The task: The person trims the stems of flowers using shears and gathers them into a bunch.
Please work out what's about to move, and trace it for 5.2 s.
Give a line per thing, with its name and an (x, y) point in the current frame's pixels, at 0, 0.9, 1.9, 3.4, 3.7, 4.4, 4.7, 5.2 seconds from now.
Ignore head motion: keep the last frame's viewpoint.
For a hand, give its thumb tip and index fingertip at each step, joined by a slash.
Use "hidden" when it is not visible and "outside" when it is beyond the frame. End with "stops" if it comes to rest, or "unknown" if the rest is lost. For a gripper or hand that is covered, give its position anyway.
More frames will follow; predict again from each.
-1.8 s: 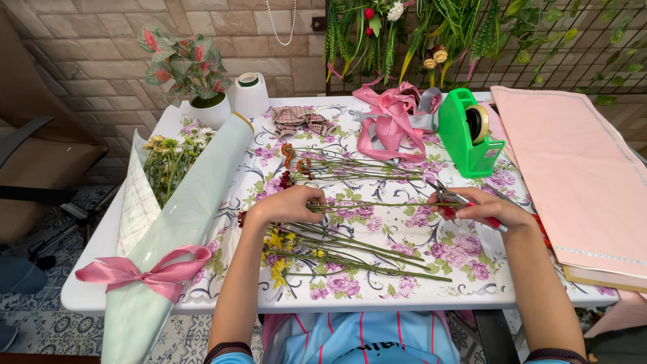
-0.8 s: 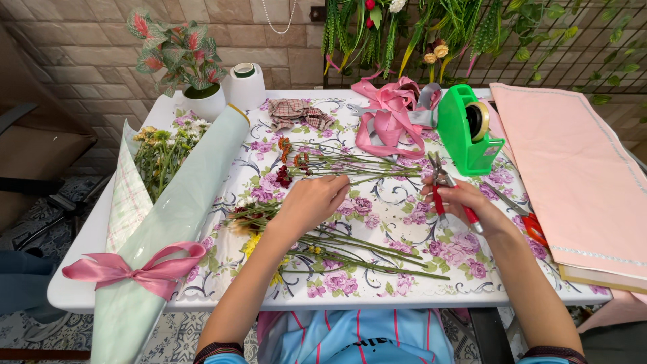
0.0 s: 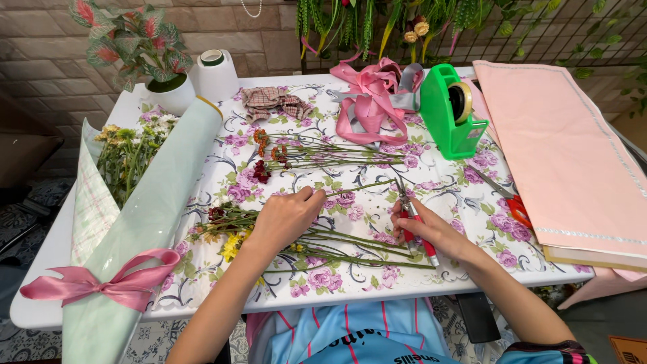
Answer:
left hand: (314, 199)/(317, 200) (314, 197)/(318, 197) (319, 199)/(320, 199) (319, 196)/(320, 197) (319, 197)/(319, 197) (316, 197)/(312, 188) (314, 200)/(311, 192) (304, 199)/(299, 196)
right hand: (398, 222)/(391, 213) (398, 217)/(392, 215) (397, 222)/(395, 222) (398, 218)/(398, 217) (401, 211)/(402, 216) (395, 225)/(394, 193) (397, 224)/(396, 192) (401, 223)/(404, 191)

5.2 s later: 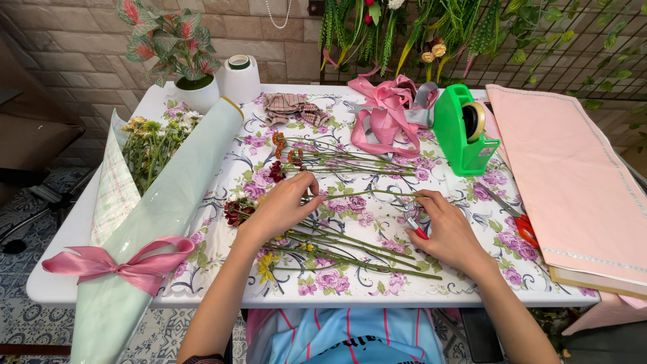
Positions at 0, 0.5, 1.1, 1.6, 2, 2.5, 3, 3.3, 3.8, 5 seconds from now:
red-handled pruning shears: (413, 221) (393, 211) (364, 218) (363, 216) (364, 216) (368, 217) (365, 216) (366, 217) (366, 214) (367, 221)
long flower stem with small orange blooms: (334, 196) (352, 194) (356, 195) (357, 197) (354, 195) (354, 196) (358, 198) (357, 198) (357, 200) (355, 206)
left hand: (320, 201)/(314, 198) (321, 196)/(322, 196) (331, 197)/(333, 199) (333, 198)/(335, 200) (333, 198)/(334, 201) (333, 198)/(333, 202) (334, 199)/(336, 200) (336, 199)/(337, 200) (337, 199)/(338, 202) (339, 202)/(340, 191)
right hand: (410, 233)/(415, 203) (389, 227)/(389, 196) (363, 230)/(370, 198) (363, 227)/(369, 202) (363, 227)/(368, 204) (366, 225)/(369, 206) (364, 228)/(370, 202) (365, 228)/(369, 203) (367, 228)/(369, 205) (360, 234)/(355, 204)

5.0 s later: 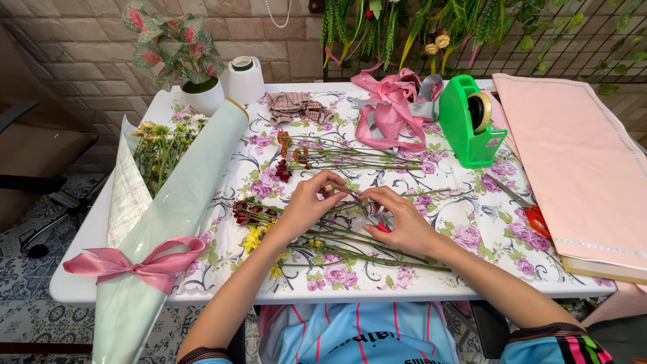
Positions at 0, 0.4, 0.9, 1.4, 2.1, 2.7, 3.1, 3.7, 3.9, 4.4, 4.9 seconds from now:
red-handled pruning shears: (372, 214) (383, 202) (374, 210) (375, 212) (375, 211) (375, 211) (379, 209) (375, 207) (373, 218) (378, 205) (378, 208)
left hand: (344, 197)/(344, 186) (341, 192)/(342, 188) (341, 197)/(345, 198) (344, 198)/(344, 204) (349, 200)/(343, 206) (352, 200)/(343, 208) (350, 200)/(345, 207) (340, 191)/(341, 188) (340, 190)/(343, 189) (340, 197)/(338, 198) (333, 191)/(337, 191)
right hand: (366, 228)/(360, 198) (376, 214)/(379, 186) (371, 224)/(369, 196) (376, 227)/(375, 205) (376, 229)/(378, 205) (378, 230)/(377, 210) (382, 224)/(382, 206) (378, 221)/(376, 189) (372, 232)/(366, 199) (373, 219)/(373, 190) (373, 221)/(372, 189)

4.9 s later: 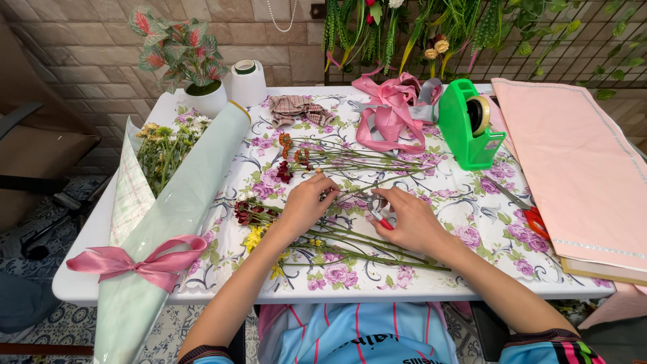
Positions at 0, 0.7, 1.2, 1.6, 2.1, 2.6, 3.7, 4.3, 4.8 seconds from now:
right hand: (373, 222)/(372, 191) (376, 224)/(377, 195) (375, 224)/(376, 199) (375, 223)/(377, 199) (375, 222)/(376, 198) (382, 217)/(383, 196) (382, 220)/(382, 200) stops

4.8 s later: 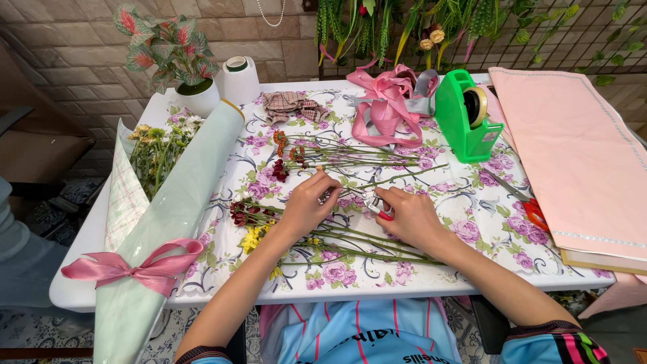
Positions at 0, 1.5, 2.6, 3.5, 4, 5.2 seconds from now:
red-handled pruning shears: (378, 206) (375, 206) (374, 206) (375, 205) (375, 203) (390, 185)
left hand: (338, 190)/(340, 190) (344, 196)/(341, 200) (331, 182)/(341, 162) (339, 188)/(340, 190) stops
right hand: (378, 216)/(376, 194) (379, 221)/(377, 201) (372, 218)/(367, 189) (371, 211)/(368, 183) (374, 211)/(368, 186) (385, 197)/(387, 165)

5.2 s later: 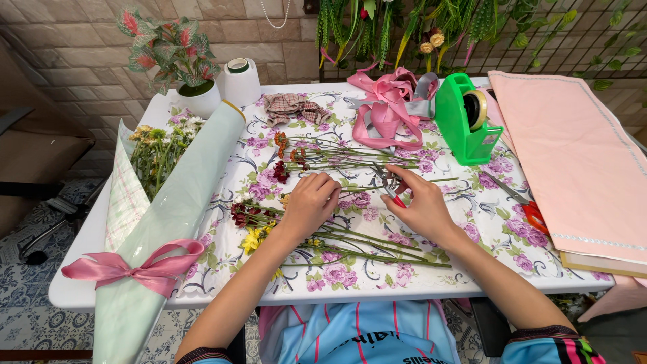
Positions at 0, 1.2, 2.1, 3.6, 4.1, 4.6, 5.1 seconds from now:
red-handled pruning shears: (390, 187) (383, 196) (375, 207) (391, 191) (392, 193) (394, 192) (404, 188)
long flower stem with small orange blooms: (366, 188) (359, 186) (357, 185) (371, 176) stops
left hand: (337, 188)/(337, 190) (340, 186)/(341, 192) (341, 186)/(341, 193) (315, 171)/(310, 165) (310, 177)/(312, 159) (317, 168)/(318, 166) (316, 182)/(325, 174)
right hand: (386, 199)/(387, 167) (379, 209)/(379, 179) (374, 218)/(372, 192) (386, 206)/(381, 178) (386, 209)/(376, 179) (389, 209)/(378, 179) (394, 205)/(388, 180)

